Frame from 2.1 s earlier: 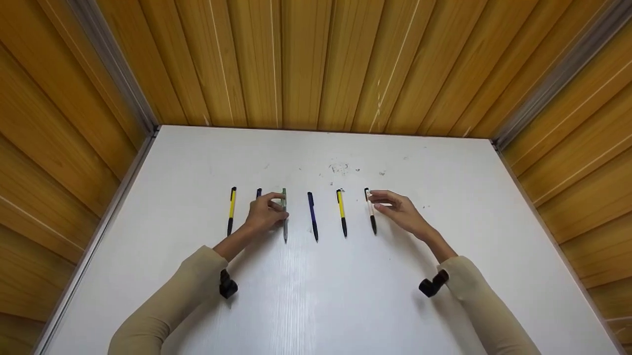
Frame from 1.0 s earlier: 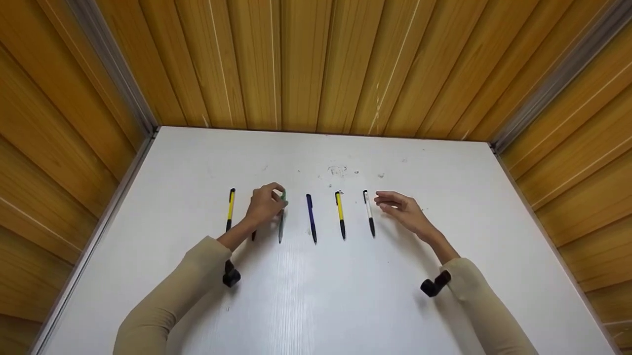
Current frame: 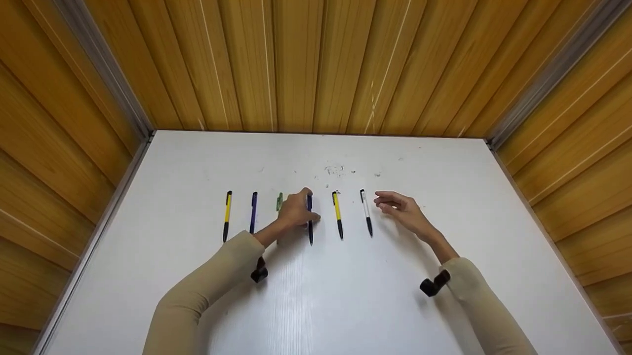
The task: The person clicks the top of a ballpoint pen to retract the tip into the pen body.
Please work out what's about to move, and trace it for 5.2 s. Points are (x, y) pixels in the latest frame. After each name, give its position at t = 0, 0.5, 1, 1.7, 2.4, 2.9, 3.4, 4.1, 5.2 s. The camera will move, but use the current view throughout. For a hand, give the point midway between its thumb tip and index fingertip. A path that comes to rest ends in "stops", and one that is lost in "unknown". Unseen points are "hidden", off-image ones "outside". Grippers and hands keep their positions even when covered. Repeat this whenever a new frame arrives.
blue pen with black grip: (310, 219) (309, 220) (306, 219) (304, 212) (313, 213) (321, 216) stops
right hand: (383, 204) (381, 205) (383, 205) (374, 206) (356, 211) (336, 215) (331, 214) stops

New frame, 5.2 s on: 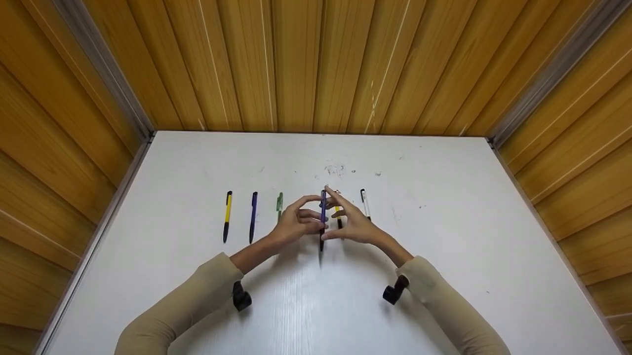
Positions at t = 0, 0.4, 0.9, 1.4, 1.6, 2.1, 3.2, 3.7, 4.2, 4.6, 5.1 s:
blue pen with black grip: (323, 220) (320, 220) (321, 219) (322, 219) (322, 219) (323, 219) (320, 214) (319, 215) (315, 211) (311, 211) (304, 210)
left hand: (329, 215) (328, 216) (328, 215) (328, 213) (330, 215) (329, 214) (326, 211) (324, 212) (321, 208) (317, 210) (311, 208)
right hand: (330, 214) (327, 215) (327, 215) (327, 216) (328, 217) (329, 215) (326, 211) (325, 210) (333, 208) (350, 209) (364, 208)

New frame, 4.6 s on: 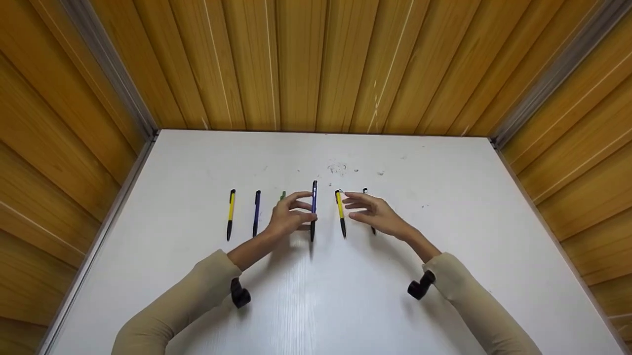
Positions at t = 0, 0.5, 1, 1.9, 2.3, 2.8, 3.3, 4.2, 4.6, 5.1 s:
yellow pen with black grip: (341, 214) (341, 214) (341, 214) (341, 214) (341, 214) (341, 215) (341, 213) (329, 212) stops
left hand: (320, 209) (313, 207) (320, 217) (323, 206) (343, 207) (348, 210) (347, 210) (335, 208) (329, 207) (332, 212)
right hand: (352, 208) (366, 207) (372, 210) (381, 210) (389, 209) (397, 210) (396, 211) (386, 211) (370, 212) (353, 216)

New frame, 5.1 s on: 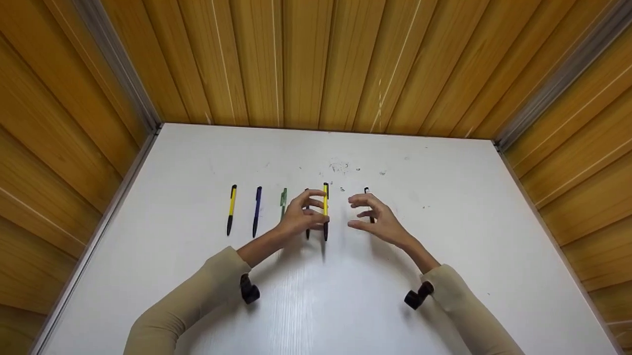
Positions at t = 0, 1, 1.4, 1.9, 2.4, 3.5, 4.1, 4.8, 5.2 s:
right hand: (354, 214) (336, 221) (337, 221) (337, 226) (336, 224) stops

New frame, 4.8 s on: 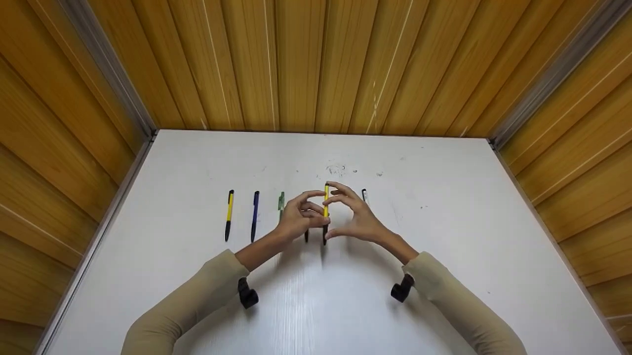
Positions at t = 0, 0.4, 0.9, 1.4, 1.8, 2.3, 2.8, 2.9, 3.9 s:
left hand: (332, 210) (333, 212) (332, 211) (334, 211) (339, 212) (343, 215) (345, 216) (345, 215) (357, 202)
right hand: (329, 224) (332, 224) (341, 220) (357, 217) (367, 217) (374, 220) (376, 219) (376, 219) (389, 209)

